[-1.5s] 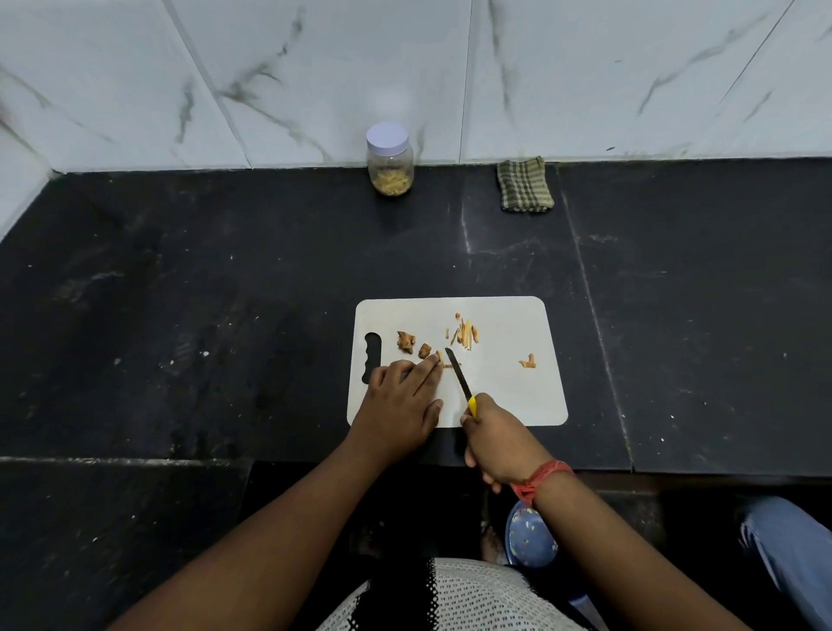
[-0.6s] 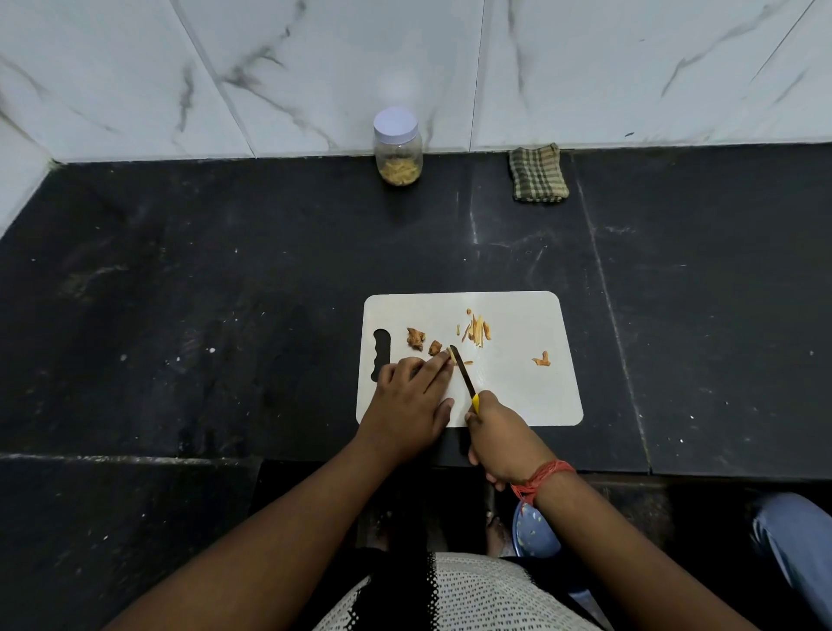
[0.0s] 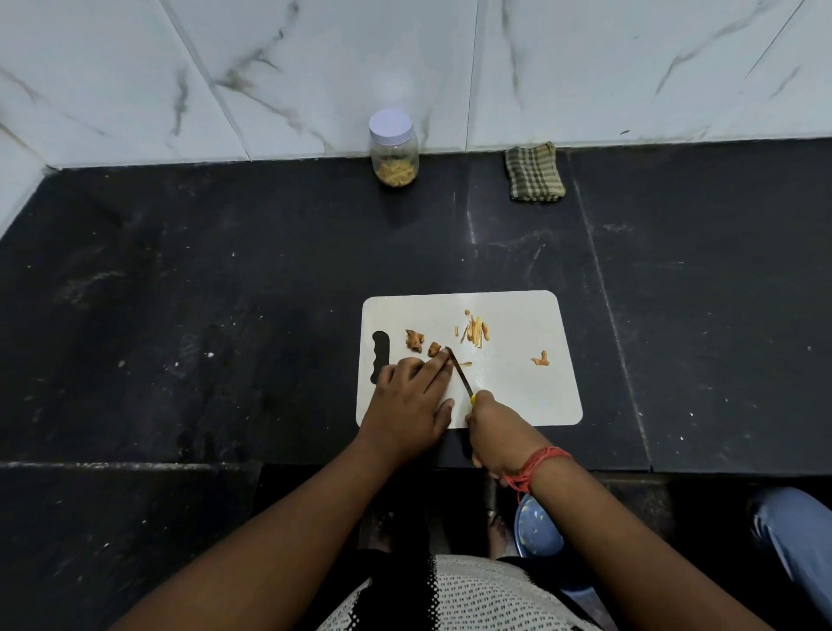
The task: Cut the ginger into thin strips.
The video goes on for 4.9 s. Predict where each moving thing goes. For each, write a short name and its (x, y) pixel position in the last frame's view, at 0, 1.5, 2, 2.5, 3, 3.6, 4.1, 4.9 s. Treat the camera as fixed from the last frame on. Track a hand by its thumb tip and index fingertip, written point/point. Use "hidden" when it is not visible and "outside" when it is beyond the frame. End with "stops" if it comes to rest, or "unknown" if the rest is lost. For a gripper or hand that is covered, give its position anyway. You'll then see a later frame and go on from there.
right hand: (482, 440)/(477, 421) (480, 416)/(480, 421) (479, 417)/(477, 417) (477, 415)/(476, 413) (485, 426)/(477, 409) (484, 432)/(478, 409) (482, 412)/(483, 414) (477, 406)/(485, 421)

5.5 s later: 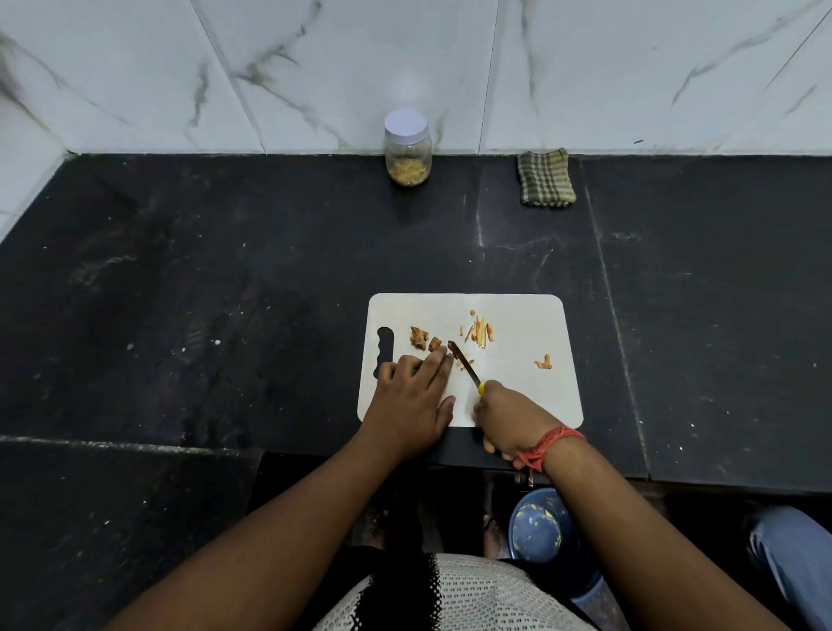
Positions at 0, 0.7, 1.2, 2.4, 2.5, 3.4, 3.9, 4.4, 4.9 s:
yellow-handled knife: (478, 384) (479, 381) (471, 387) (471, 393) (470, 391) (480, 395) (498, 400) (524, 378) (508, 382)
left hand: (448, 398)/(441, 357) (449, 383)/(440, 348) (451, 384)/(441, 348) (446, 380)/(443, 350) (445, 367)/(442, 348) (445, 359)/(442, 350) (443, 357)/(442, 348) (451, 351)/(445, 341) (446, 353)/(447, 336)
right hand: (485, 409)/(486, 409) (487, 411)/(485, 411) (476, 421)/(476, 411) (480, 426)/(478, 428) (481, 429)/(477, 425) (508, 433)/(494, 426) (488, 418)/(487, 424) (510, 399)/(511, 404) (503, 399)/(508, 415)

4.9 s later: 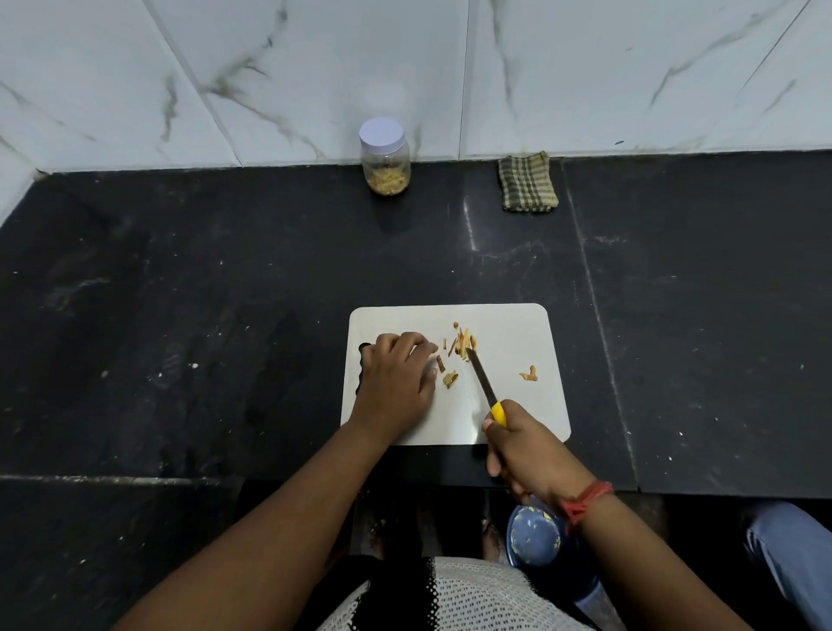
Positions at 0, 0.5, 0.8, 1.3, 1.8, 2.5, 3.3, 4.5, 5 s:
yellow-handled knife: (491, 399) (482, 398) (482, 399) (477, 398) (477, 398) (477, 398) (453, 407) stops
thin ginger slice: (439, 363) hidden hidden hidden hidden hidden (420, 372) stops
left hand: (429, 368)/(430, 351) (436, 367)/(433, 360) (419, 363)/(417, 365) (420, 374)/(426, 369) (426, 364)/(430, 339) (421, 372)/(422, 371) (416, 399)/(418, 374) stops
right hand: (486, 418)/(492, 433) (480, 416)/(485, 428) (478, 416)/(484, 429) (473, 415)/(477, 427) (472, 415)/(475, 426) (472, 413)/(477, 423) (460, 429)/(464, 430) (467, 431)/(463, 429) (475, 435)/(464, 422)

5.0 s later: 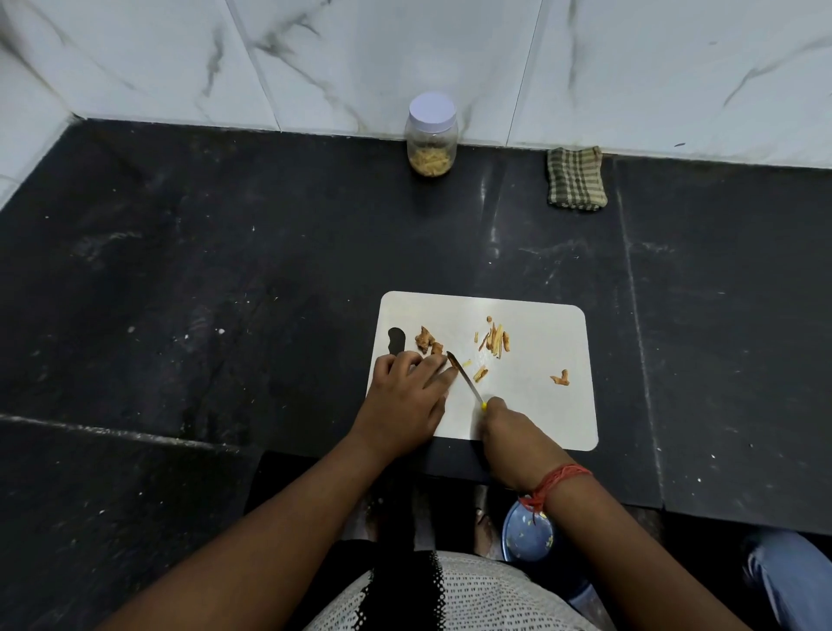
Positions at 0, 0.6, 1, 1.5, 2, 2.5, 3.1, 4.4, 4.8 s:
yellow-handled knife: (478, 397) (482, 396) (482, 398) (491, 399) (483, 403) (496, 419) (535, 403) (557, 388) (549, 387)
thin ginger slice: (451, 363) (453, 364) (453, 364) (455, 363) (455, 361) (456, 361) (464, 359) (475, 338) (475, 338)
left hand: (441, 393)/(448, 369) (441, 394)/(445, 369) (441, 395)/(445, 369) (440, 398)/(447, 369) (440, 398)/(447, 369) (439, 398)/(447, 369) (448, 385)/(459, 353) (467, 357)/(463, 348) (468, 357)/(459, 359)
right hand: (501, 433)/(490, 419) (503, 434)/(497, 420) (501, 437)/(496, 427) (498, 426)/(502, 433) (503, 441)/(497, 432) (504, 451)/(506, 450) (522, 420)/(523, 433) (541, 407)/(543, 420) (534, 405)/(535, 418)

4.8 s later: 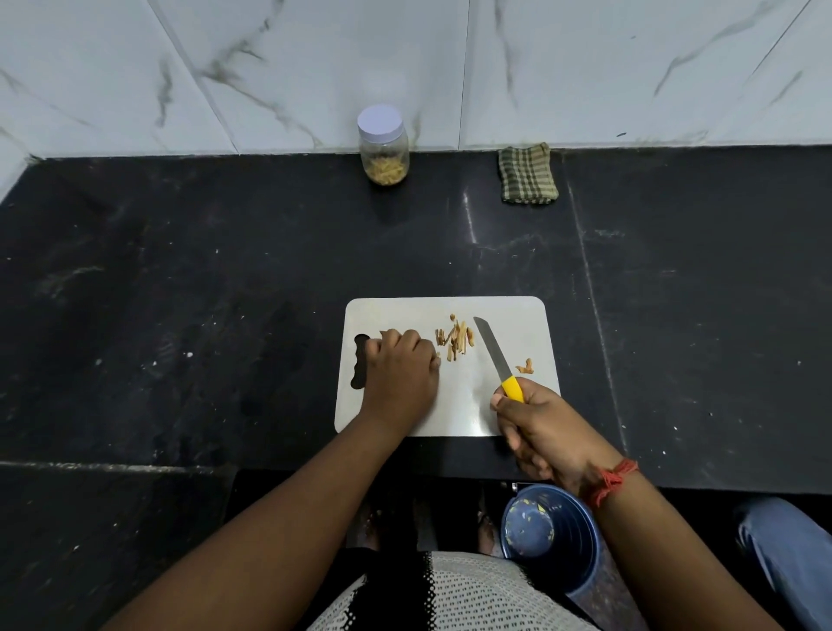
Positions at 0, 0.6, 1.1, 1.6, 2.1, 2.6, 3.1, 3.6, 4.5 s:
yellow-handled knife: (506, 376) (496, 376) (473, 371) (473, 376) (455, 400) stops
small ginger chunk: hidden (401, 346) (401, 342) (426, 363) (426, 365) (426, 366) (426, 367) (427, 368) hidden
left hand: (433, 356)/(426, 359) (392, 356)/(392, 337) (393, 351)/(392, 338) (423, 367)/(417, 351) (422, 369)/(420, 365) stops
right hand: (493, 395)/(495, 407) (483, 396)/(486, 407) (460, 391)/(465, 405) (465, 392)/(468, 406) (460, 422)/(460, 427) (461, 429)/(460, 429) (475, 451)/(466, 435) (467, 431)/(464, 430) (466, 443)/(457, 430)

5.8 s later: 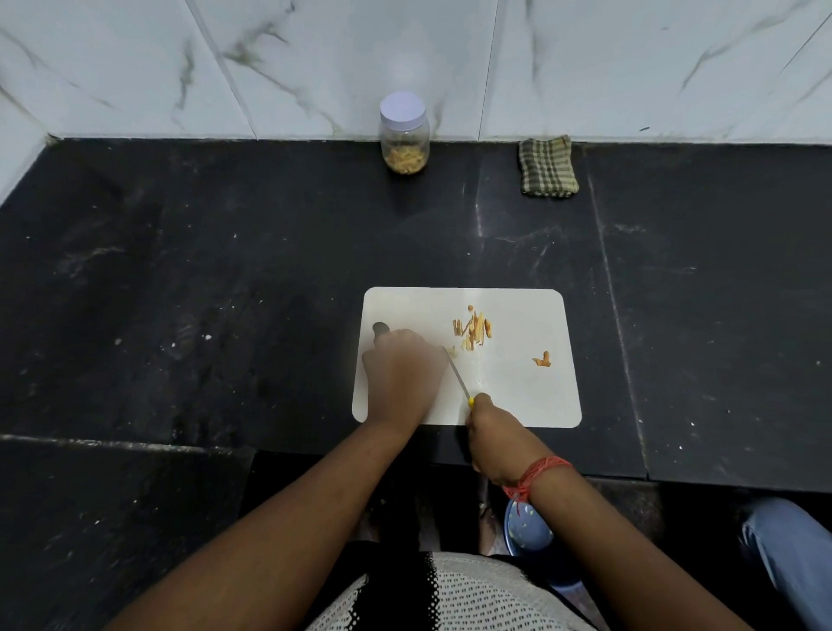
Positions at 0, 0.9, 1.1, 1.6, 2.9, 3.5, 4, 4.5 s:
yellow-handled knife: (468, 394) (471, 398) (470, 397) (468, 397) (484, 397) (485, 397) (475, 403) (477, 405)

